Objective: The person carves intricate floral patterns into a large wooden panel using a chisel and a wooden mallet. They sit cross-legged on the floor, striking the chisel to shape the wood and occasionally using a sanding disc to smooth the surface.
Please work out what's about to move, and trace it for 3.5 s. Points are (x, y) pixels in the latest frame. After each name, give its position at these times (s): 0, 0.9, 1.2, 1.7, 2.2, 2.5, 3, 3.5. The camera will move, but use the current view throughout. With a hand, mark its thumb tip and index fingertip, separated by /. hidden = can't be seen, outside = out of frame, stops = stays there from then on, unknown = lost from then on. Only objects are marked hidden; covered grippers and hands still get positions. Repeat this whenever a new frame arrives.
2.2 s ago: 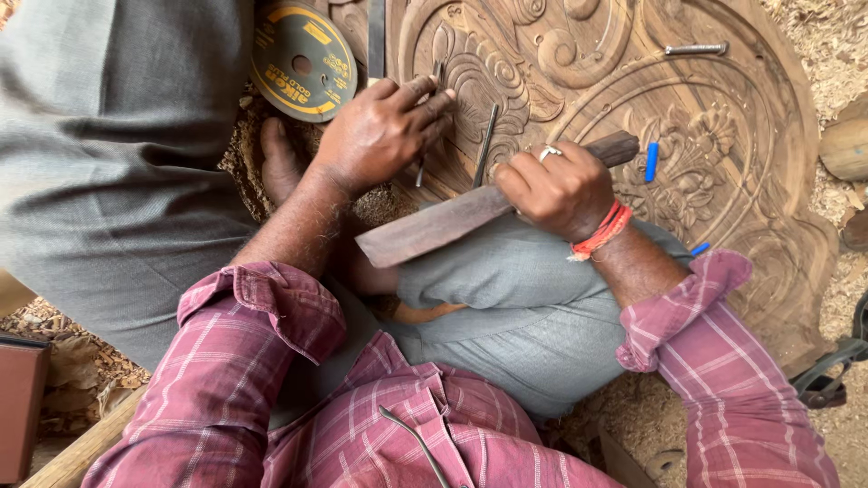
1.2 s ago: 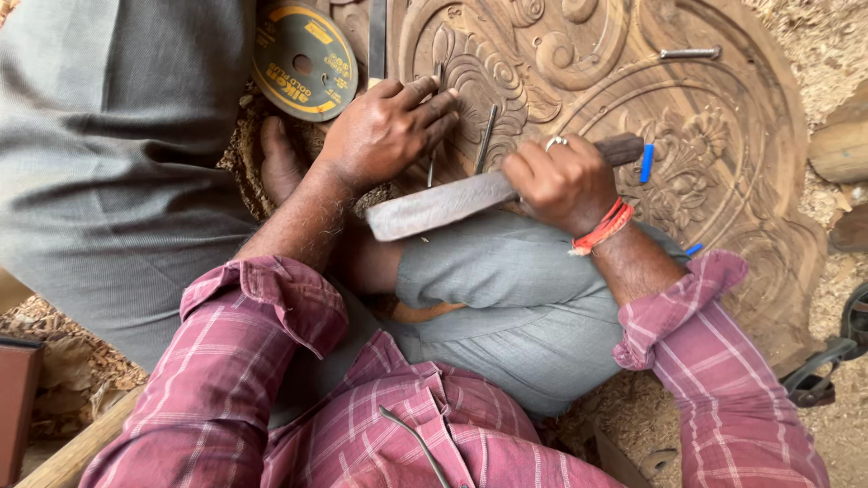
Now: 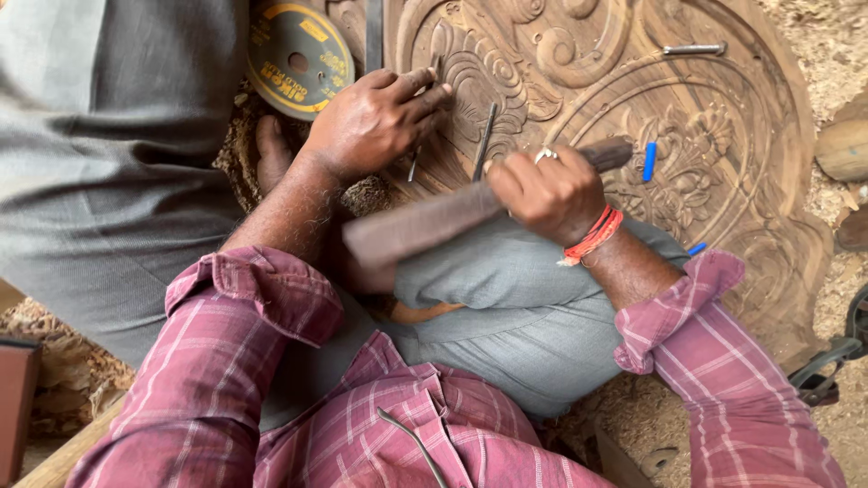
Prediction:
dark wooden mallet stick: (486, 201) (483, 209) (495, 183) (491, 185) (486, 201) (489, 192) (490, 192) (504, 192)
left hand: (414, 131)/(440, 108) (418, 128)/(440, 100) (418, 122)/(442, 97) (415, 120)/(441, 99) (416, 119)/(440, 97) (419, 119)/(442, 95) (422, 115)/(445, 89) (423, 88)/(448, 57)
right hand: (496, 166)/(507, 169) (496, 175)/(504, 177) (512, 158)/(521, 166) (514, 164)/(517, 171) (503, 169)/(513, 180) (508, 161)/(520, 168) (510, 159)/(519, 166) (514, 160)/(525, 158)

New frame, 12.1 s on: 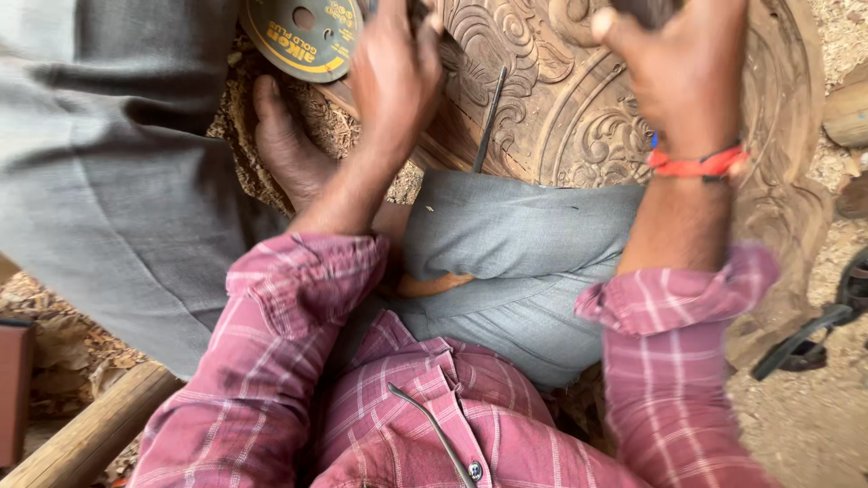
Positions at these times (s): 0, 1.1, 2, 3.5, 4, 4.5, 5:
dark wooden mallet stick: (648, 11) (693, 50) (692, 49) (683, 138) stops
grey and yellow sanding disc: (302, 23) (302, 23) (302, 23) (324, 14) (447, 143) (496, 107) outside
small steel chisel: hidden (409, 108) (412, 117) hidden (445, 268) hidden hidden
long dark thin chisel: (490, 119) (490, 119) (490, 119) (490, 119) (578, 130) (641, 232) (641, 232)
slim silver gouge: hidden hidden hidden (642, 119) (615, 137) stops
left hand: (434, 22)/(412, 16) (448, 148)/(440, 131) (437, 138)/(426, 122) (335, 100)/(333, 89) (433, 251)/(452, 235) (465, 247)/(493, 206) (460, 231)/(459, 222)
right hand: (605, 25)/outside (639, 89)/(671, 48) (641, 64)/(675, 40) (534, 134)/(561, 113) (576, 127)/(597, 129) (484, 191)/(490, 143) (457, 104)/(463, 36)

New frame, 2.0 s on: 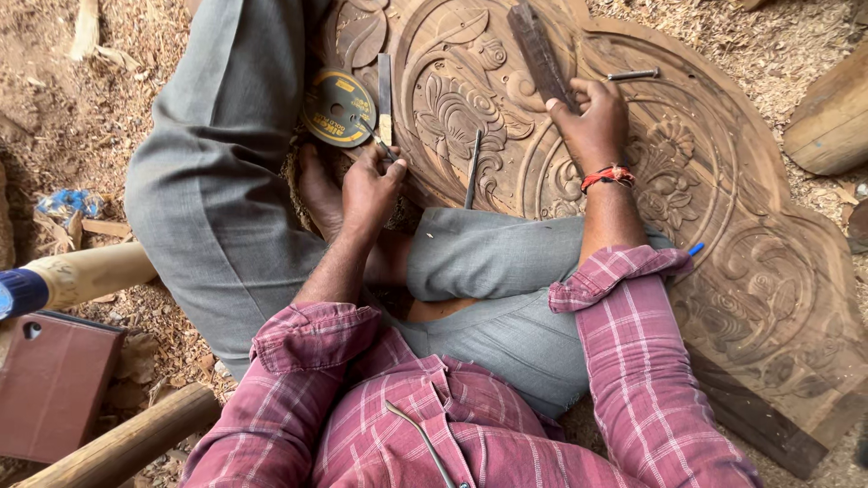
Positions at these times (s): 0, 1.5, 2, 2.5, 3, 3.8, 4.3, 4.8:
dark wooden mallet stick: (547, 70) (523, 105) stops
grey and yellow sanding disc: (336, 110) (336, 104) (424, 181) (462, 153) (448, 83) (464, 86) (459, 106) (444, 59)
small steel chisel: (384, 149) hidden (398, 241) hidden hidden hidden hidden hidden
long dark thin chisel: (473, 169) (473, 169) (511, 152) (500, 164) stops
slim silver gouge: hidden (512, 110) (500, 127) stops
left hand: (402, 162)/(396, 154) (325, 134)/(325, 130) (388, 225)/(401, 213) (413, 224)/(428, 187) (420, 227)/(420, 221) (423, 226)/(422, 221) (429, 236)/(428, 232) (429, 229)/(425, 223)
right hand: (552, 103)/(573, 85) (471, 152)/(490, 136) (507, 147)/(527, 150) (437, 195)/(434, 156) (410, 132)/(408, 88) (421, 122)/(426, 81) (438, 156)/(425, 115) (426, 110)/(417, 82)

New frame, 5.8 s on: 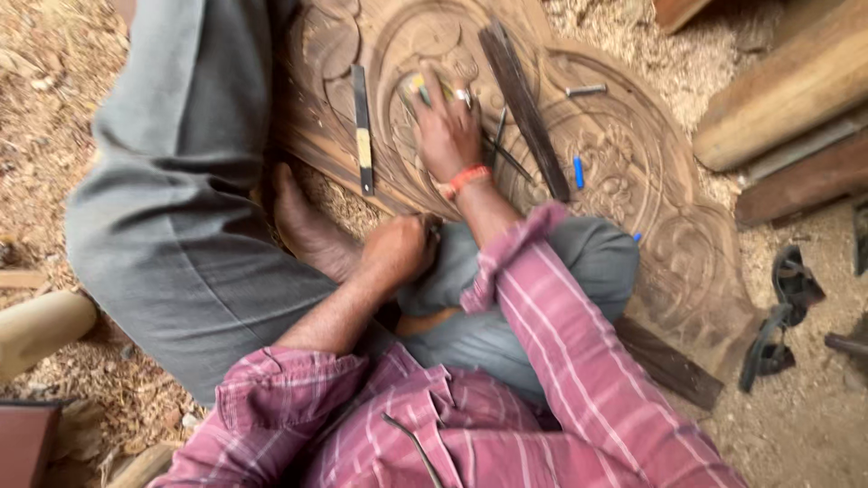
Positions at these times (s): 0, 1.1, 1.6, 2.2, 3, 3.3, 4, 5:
grey and yellow sanding disc: (425, 91) (413, 124) (417, 149) (411, 143) (429, 174) (428, 185) (401, 163) (374, 132)
left hand: (435, 240)/(428, 234) (428, 238)/(423, 233) (427, 237)/(418, 232) (425, 235)/(423, 231) (410, 177)/(417, 181) (403, 177)/(405, 174) (424, 225)/(414, 220) (414, 231)/(410, 225)
right hand: (425, 134)/(417, 104) (426, 168)/(407, 134) (431, 165)/(417, 139) (436, 155)/(408, 140) (423, 207)/(415, 166) (432, 211)/(431, 197) (438, 167)/(422, 143) (411, 161)/(402, 115)

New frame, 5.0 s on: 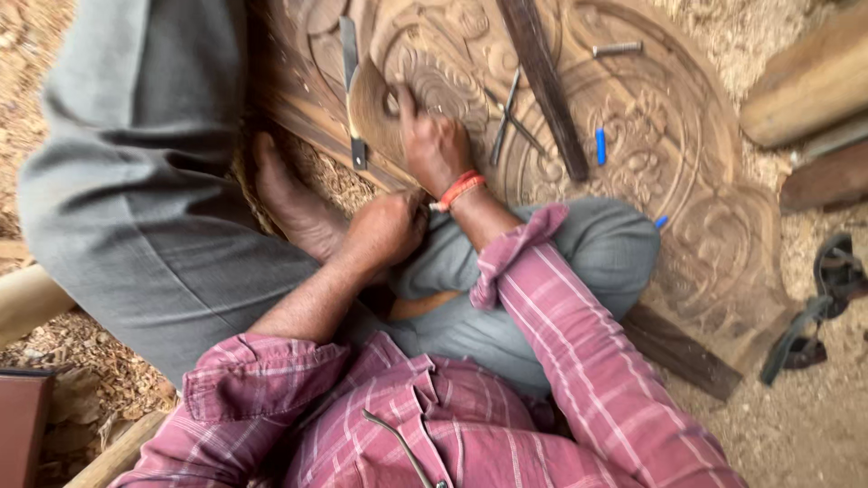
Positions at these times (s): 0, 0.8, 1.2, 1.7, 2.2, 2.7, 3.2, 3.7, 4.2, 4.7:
dark wooden mallet stick: (544, 81) (544, 81) (544, 81) (544, 81) (544, 81) (544, 81) (544, 81) (544, 81) (544, 81) (525, 57)
grey and yellow sanding disc: (380, 108) (403, 97) (491, 128) (425, 141) (419, 129) (424, 144) (422, 122) (573, 57) (616, 50) (617, 60)
left hand: (423, 216)/(420, 209) (422, 216)/(424, 204) (420, 196)/(417, 186) (418, 201)/(416, 192) (413, 203)/(416, 188) (414, 203)/(416, 189) (412, 201)/(417, 190) (416, 191)/(411, 186) (356, 117)/(343, 107) (432, 140)/(428, 132)
right hand: (421, 138)/(409, 88) (423, 109)/(424, 79) (507, 147)/(512, 137) (457, 152)/(450, 133) (450, 154)/(444, 122) (451, 160)/(448, 132) (450, 143)/(450, 122) (553, 67)/(542, 83) (613, 72)/(604, 72) (535, 95)/(554, 78)

